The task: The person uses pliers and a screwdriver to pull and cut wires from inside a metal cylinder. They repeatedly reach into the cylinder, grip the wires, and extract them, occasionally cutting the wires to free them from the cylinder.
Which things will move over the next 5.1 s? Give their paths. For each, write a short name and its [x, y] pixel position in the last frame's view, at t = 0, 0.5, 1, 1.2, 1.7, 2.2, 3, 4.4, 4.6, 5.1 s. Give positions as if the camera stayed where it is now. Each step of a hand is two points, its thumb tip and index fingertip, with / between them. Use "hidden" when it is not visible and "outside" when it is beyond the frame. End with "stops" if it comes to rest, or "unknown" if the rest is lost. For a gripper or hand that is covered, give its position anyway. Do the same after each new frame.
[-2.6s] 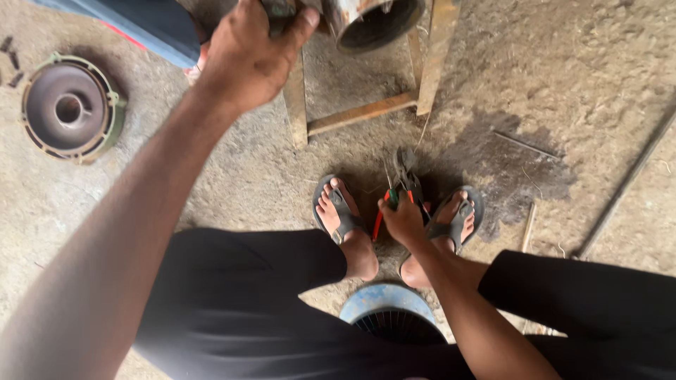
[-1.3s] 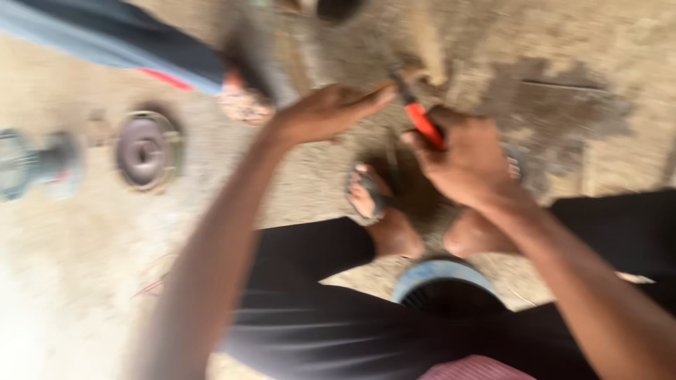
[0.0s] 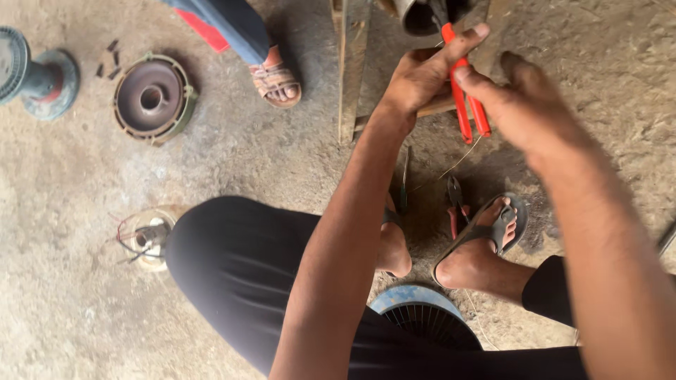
orange-handled cutting pliers: [459, 69] [451, 72] [438, 66] [437, 73] [436, 80] [419, 66] [429, 151] [435, 163] stops
shiny metal cylinder: [420, 13] [420, 13] [420, 13] [420, 13] [420, 13] [420, 13] [420, 13] outside outside outside
left hand: [480, 38]/[465, 61] [478, 53]/[452, 53] [465, 36]/[448, 63] [461, 43]/[442, 52] [461, 50]/[442, 64] [450, 56]/[436, 57] [465, 154]/[443, 150] [427, 29]/[424, 56] [428, 26]/[422, 54] [434, 21]/[423, 42]
right hand: [452, 80]/[471, 76] [435, 107]/[434, 114] [426, 105]/[421, 109] [421, 112]/[417, 115] [425, 114]/[416, 117] [404, 121]/[403, 110] [408, 192]/[429, 161] [479, 104]/[472, 110] [487, 67]/[478, 82] [479, 9]/[476, 33]

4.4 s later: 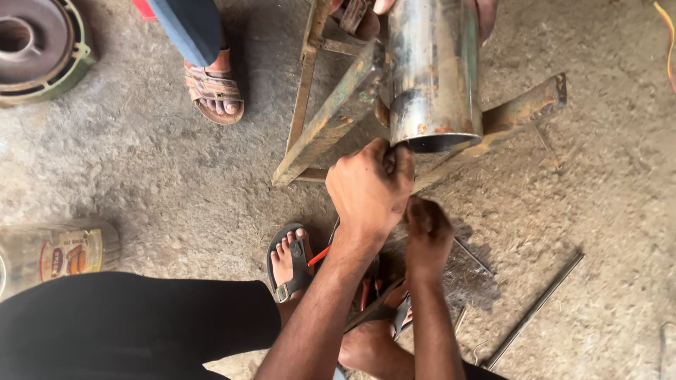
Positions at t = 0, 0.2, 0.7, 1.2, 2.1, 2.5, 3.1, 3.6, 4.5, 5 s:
shiny metal cylinder: [434, 65] [434, 73] [435, 52] [436, 40] [450, 63] [456, 68] [439, 60] [444, 63] [447, 70] [456, 91]
rusty metal stand: [386, 111] [386, 111] [386, 111] [386, 111] [442, 117] [464, 113] [454, 114] [474, 121] [462, 127] [497, 95]
left hand: [402, 146]/[390, 165] [404, 144]/[390, 164] [410, 140]/[393, 150] [397, 150]/[380, 149] [482, 3]/[429, 26] [480, 11]/[437, 17] [465, 44]/[445, 40] [451, 35]/[434, 39] [448, 4]/[425, 9] outside
right hand: [417, 206]/[408, 206] [436, 185]/[424, 192] [445, 135]/[436, 153] [463, 152]/[459, 160] [517, 78]/[494, 86] [523, 87]/[494, 105] [408, 154]/[485, 156] [474, 153]/[511, 129] [512, 96]/[502, 104] [534, 105]/[521, 120]

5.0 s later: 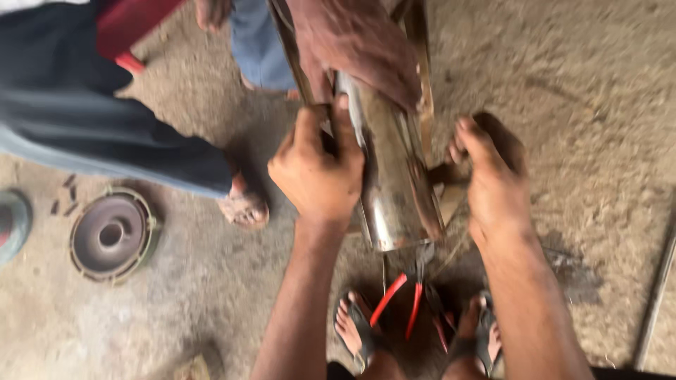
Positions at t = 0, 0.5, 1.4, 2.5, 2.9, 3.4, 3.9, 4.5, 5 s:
shiny metal cylinder: [382, 153] [386, 145] [382, 126] [365, 109] [329, 128] [336, 142] [337, 125] [385, 129] [390, 111]
rusty metal stand: [391, 164] [387, 158] [385, 159] [375, 151] [347, 157] [363, 169] [361, 162] [398, 171] [403, 158]
left hand: [342, 97]/[330, 103] [344, 97]/[332, 109] [355, 98]/[342, 114] [305, 72]/[303, 79] [264, 72]/[257, 93] [265, 99]/[265, 107] [264, 97]/[262, 113] [324, 69]/[312, 68] [441, 153]/[394, 135]
right hand: [465, 123]/[463, 139] [446, 133]/[453, 133] [425, 202]/[446, 132] [394, 192]/[416, 153] [337, 223]/[362, 176] [412, 175]/[423, 142] [398, 7]/[405, 17] [505, 61]/[514, 72] [497, 62]/[500, 58]

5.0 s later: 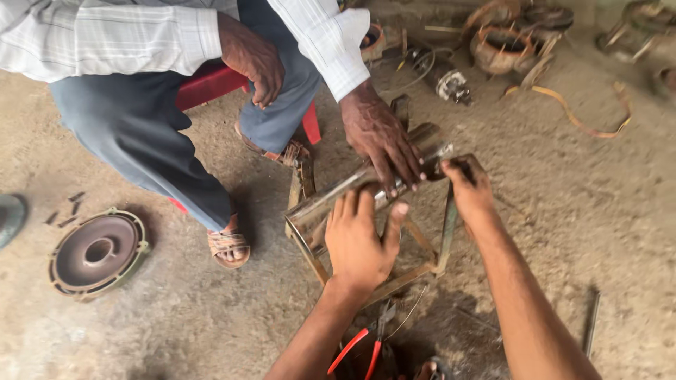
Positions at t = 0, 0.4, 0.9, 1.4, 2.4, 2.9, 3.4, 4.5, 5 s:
shiny metal cylinder: [370, 182] [369, 186] [374, 209] [355, 175] [352, 178] [394, 189] [360, 180] [363, 156] [360, 162]
rusty metal stand: [375, 216] [374, 224] [382, 249] [361, 224] [358, 222] [450, 223] [365, 219] [359, 201] [233, 249]
left hand: [397, 206]/[369, 192] [393, 207]/[384, 202] [363, 225]/[350, 224] [307, 165]/[296, 162] [302, 151]/[292, 152] unknown
right hand: [445, 166]/[448, 165] [447, 170]/[449, 169] [447, 218]/[455, 217] [407, 220]/[411, 212] [419, 132]/[418, 133] [454, 163]/[456, 162] [452, 154]/[452, 155] [442, 157]/[447, 155] unknown

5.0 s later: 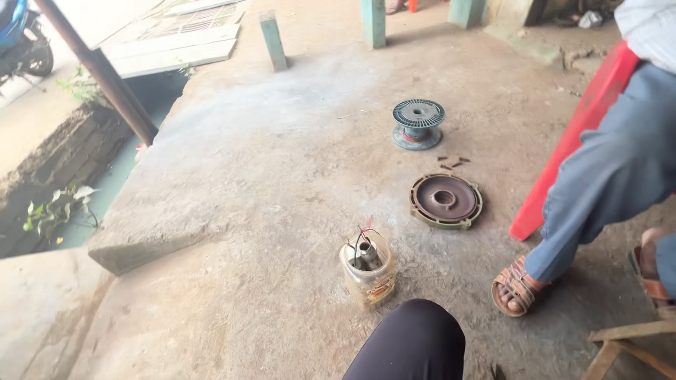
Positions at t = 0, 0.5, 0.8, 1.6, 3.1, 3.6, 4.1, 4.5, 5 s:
rusty metal stand: [634, 343] outside outside outside outside outside outside outside outside
left hand: outside/[669, 284] outside outside outside outside outside outside outside outside

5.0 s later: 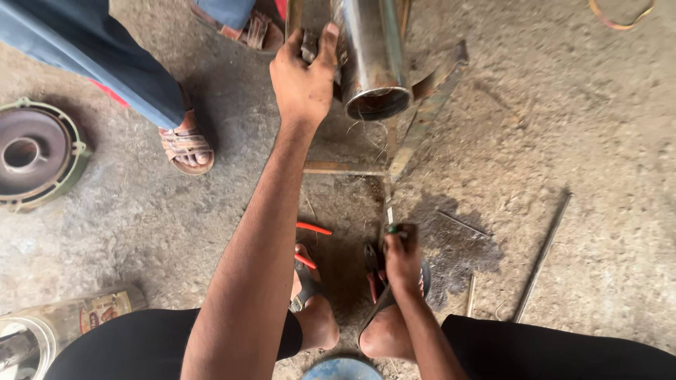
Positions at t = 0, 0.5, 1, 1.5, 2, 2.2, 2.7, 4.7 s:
green-handled screwdriver: [392, 224] [380, 152] [382, 143] [378, 143] [377, 143] [381, 141] [380, 138] [370, 134]
shiny metal cylinder: [370, 44] [366, 18] [367, 17] [368, 22] [367, 38] [368, 41] [370, 43] hidden
rusty metal stand: [375, 111] [370, 94] [362, 94] [365, 95] [365, 100] [363, 104] [362, 105] hidden
right hand: [391, 232]/[396, 230] [385, 169]/[375, 167] [376, 163]/[384, 150] [372, 160]/[370, 161] [375, 160]/[372, 159] [384, 164]/[386, 143] [388, 151]/[392, 130] [354, 147]/[354, 155]

